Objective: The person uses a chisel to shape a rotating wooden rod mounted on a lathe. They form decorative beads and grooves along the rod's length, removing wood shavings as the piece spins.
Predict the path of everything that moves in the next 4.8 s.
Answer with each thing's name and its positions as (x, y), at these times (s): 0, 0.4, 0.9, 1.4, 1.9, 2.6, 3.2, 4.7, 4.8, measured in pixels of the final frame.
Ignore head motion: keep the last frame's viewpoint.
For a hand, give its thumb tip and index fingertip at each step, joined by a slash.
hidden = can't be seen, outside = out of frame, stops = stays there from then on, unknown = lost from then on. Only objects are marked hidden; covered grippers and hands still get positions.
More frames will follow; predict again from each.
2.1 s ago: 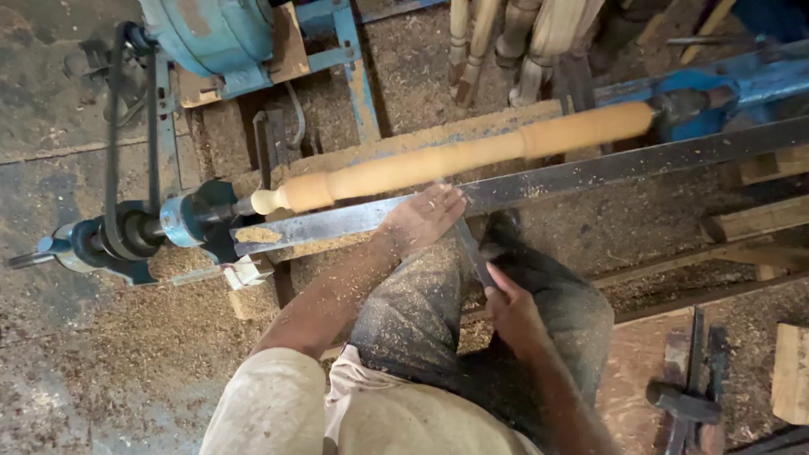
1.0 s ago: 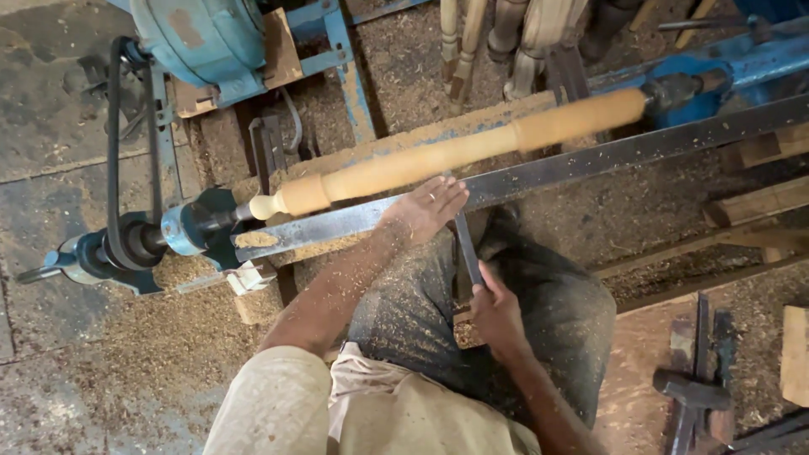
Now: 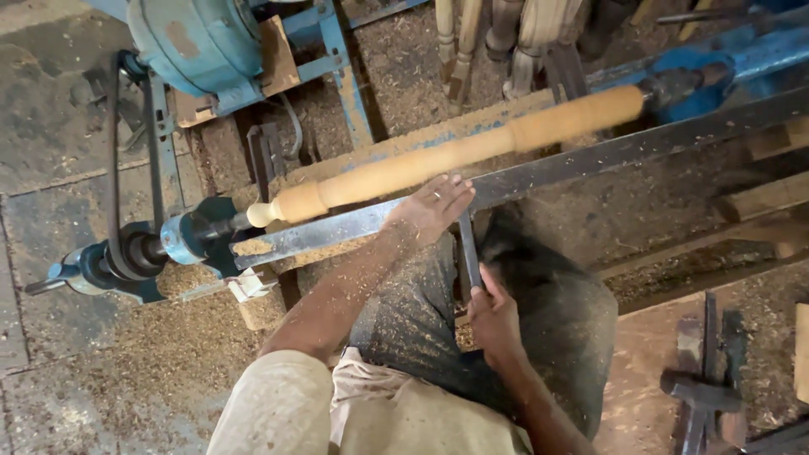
long flat metal chisel: (470, 253) (476, 250) (491, 250) (498, 247) (481, 245) (451, 261) (447, 262) (435, 269) (438, 258)
left hand: (446, 214)/(470, 187) (455, 216)/(478, 192) (452, 217)/(468, 193) (468, 209)/(487, 185) (469, 208)/(493, 184) (418, 226)/(432, 203) (416, 227)/(437, 200) (426, 231)/(450, 205) (422, 232)/(446, 206)
right hand: (472, 288)/(477, 265) (476, 288)/(480, 264) (507, 283)/(502, 257) (505, 283)/(503, 259) (479, 282)/(485, 258) (466, 298)/(464, 272) (457, 301)/(457, 276) (430, 306)/(437, 281) (435, 306)/(442, 280)

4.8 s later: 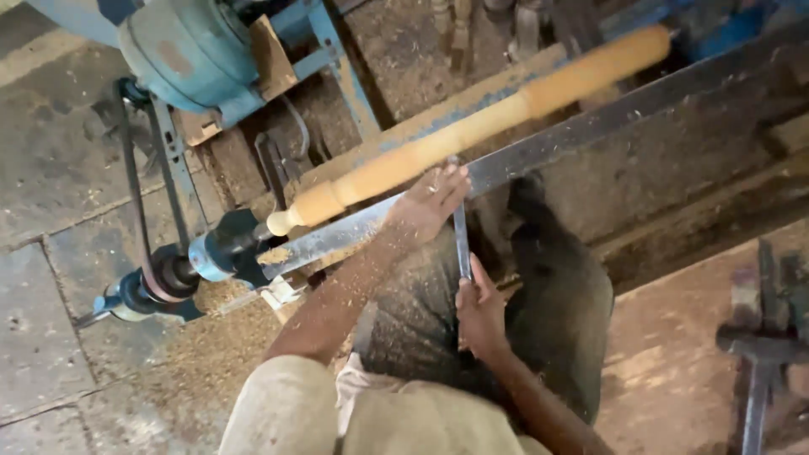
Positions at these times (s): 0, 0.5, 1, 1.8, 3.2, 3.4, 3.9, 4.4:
long flat metal chisel: (463, 245) (466, 255) (468, 253) (450, 258) (446, 260) (447, 263) (460, 256) (440, 265)
left hand: (443, 220)/(464, 191) (428, 232)/(444, 200) (418, 232)/(434, 202) (429, 219)/(452, 190) (423, 221)/(437, 193) (425, 226)/(443, 197) (414, 227)/(425, 198) (395, 239)/(410, 209)
right hand: (465, 294)/(469, 266) (480, 292)/(479, 265) (490, 288)/(485, 258) (456, 299)/(463, 272) (444, 304)/(450, 275) (449, 302)/(453, 272) (478, 288)/(474, 260) (457, 300)/(455, 273)

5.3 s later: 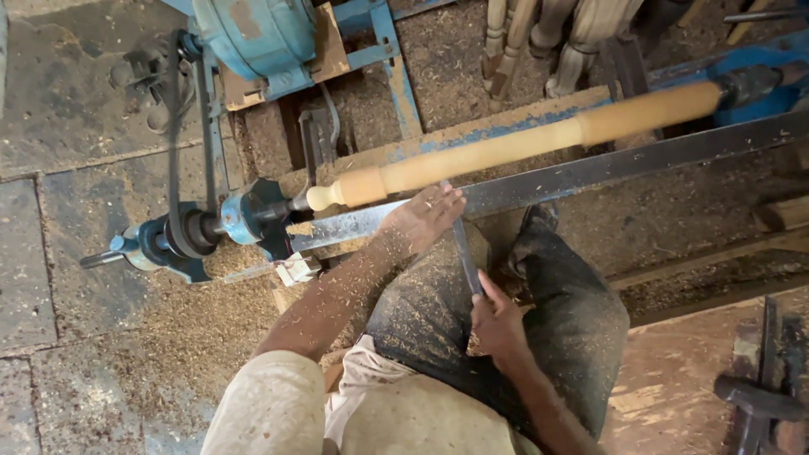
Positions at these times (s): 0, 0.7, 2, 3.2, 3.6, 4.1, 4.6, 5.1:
long flat metal chisel: (468, 262) (468, 258) (480, 253) (457, 263) (470, 254) (459, 260) (448, 262) (462, 258)
left hand: (436, 226)/(459, 201) (437, 221)/(459, 196) (437, 225)/(452, 202) (430, 227)/(450, 207) (433, 225)/(445, 204) (433, 224)/(449, 204) (424, 228)/(441, 212) (427, 238)/(441, 211)
right hand: (474, 300)/(476, 273) (475, 295)/(476, 271) (502, 289)/(496, 258) (461, 300)/(465, 274) (494, 289)/(486, 260) (464, 299)/(465, 272) (454, 302)/(456, 275) (484, 294)/(478, 266)

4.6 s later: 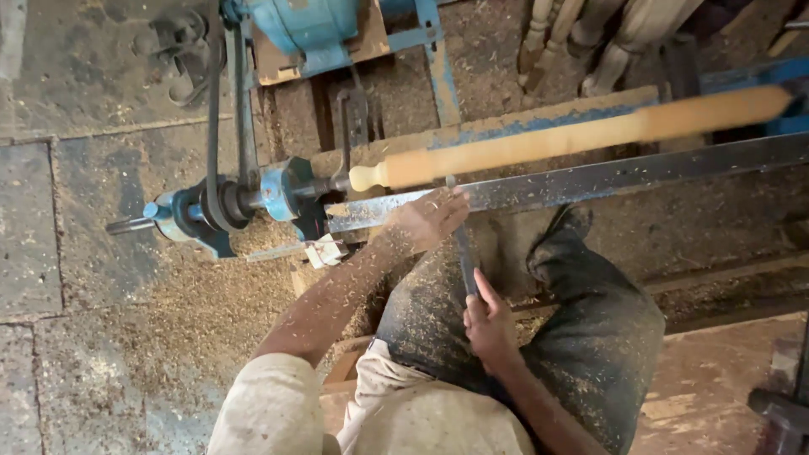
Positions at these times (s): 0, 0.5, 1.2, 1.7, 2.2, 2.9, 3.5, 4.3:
long flat metal chisel: (466, 259) (482, 256) (469, 259) (488, 255) (502, 249) (483, 256) (472, 262) (494, 253)
left hand: (445, 222)/(464, 208) (447, 233)/(464, 206) (456, 222)/(485, 204) (462, 223)/(486, 199) (465, 214)/(478, 195) (453, 218)/(470, 199) (455, 219)/(483, 202) (468, 216)/(494, 196)
right hand: (470, 299)/(472, 273) (502, 294)/(496, 265) (462, 300)/(472, 276) (492, 296)/(494, 271) (522, 287)/(516, 256) (497, 293)/(495, 267) (469, 300)/(476, 275) (495, 297)/(500, 271)

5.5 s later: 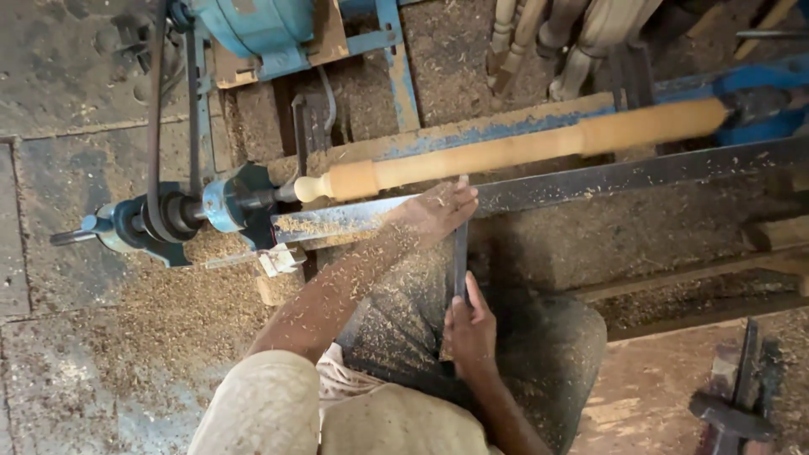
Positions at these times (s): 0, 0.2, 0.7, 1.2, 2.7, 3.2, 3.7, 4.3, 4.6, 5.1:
long flat metal chisel: (460, 262) (469, 261) (487, 259) (483, 257) (500, 258) (481, 259) (491, 260) (501, 252) stops
left hand: (447, 221)/(473, 201) (445, 222)/(467, 201) (445, 216)/(456, 205) (454, 218)/(473, 198) (460, 222)/(480, 200) (467, 215)/(494, 197) (459, 221)/(475, 202) (461, 219)/(477, 197) (471, 215)/(494, 192) (474, 214)/(491, 193)
right hand: (455, 302)/(465, 276) (470, 302)/(476, 275) (509, 297)/(502, 265) (493, 299)/(492, 274) (511, 293)/(507, 266) (476, 298)/(486, 273) (504, 300)/(503, 271) (518, 287)/(512, 260) (497, 292)/(499, 268) (501, 289)/(502, 263)

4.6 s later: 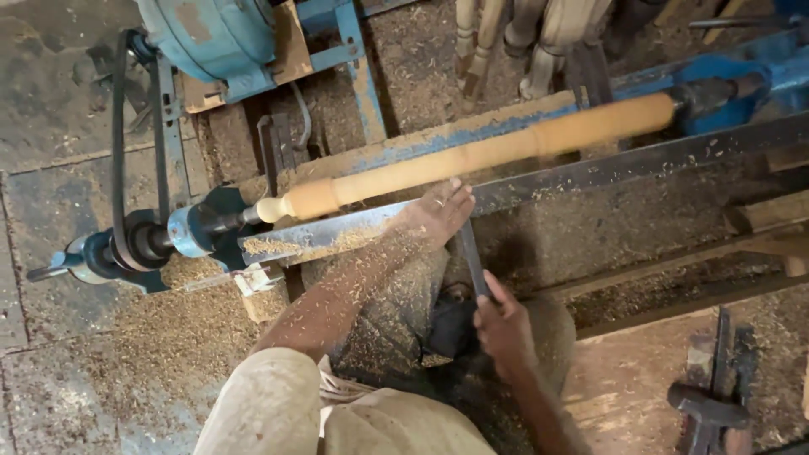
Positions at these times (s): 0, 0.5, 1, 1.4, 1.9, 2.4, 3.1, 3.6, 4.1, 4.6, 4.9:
long flat metal chisel: (474, 260) (476, 258) (490, 253) (494, 251) (476, 256) (486, 256) (501, 247) (498, 255) (492, 251) (506, 244) (512, 241)
left hand: (447, 223)/(467, 198) (450, 222)/(464, 198) (450, 219)/(458, 203) (456, 215)/(464, 193) (458, 216)/(481, 191) (455, 221)/(472, 195) (461, 212)/(464, 196) (470, 216)/(487, 191) (466, 215)/(483, 190) (465, 212)/(473, 191) (468, 213)/(472, 190)
right hand: (479, 299)/(482, 274) (484, 296)/(485, 269) (514, 291)/(506, 259) (513, 285)/(507, 257) (474, 297)/(481, 271) (496, 293)/(495, 265) (528, 276)/(516, 248) (505, 291)/(506, 266) (500, 290)/(502, 262) (530, 279)/(521, 250) (539, 268)/(528, 243)

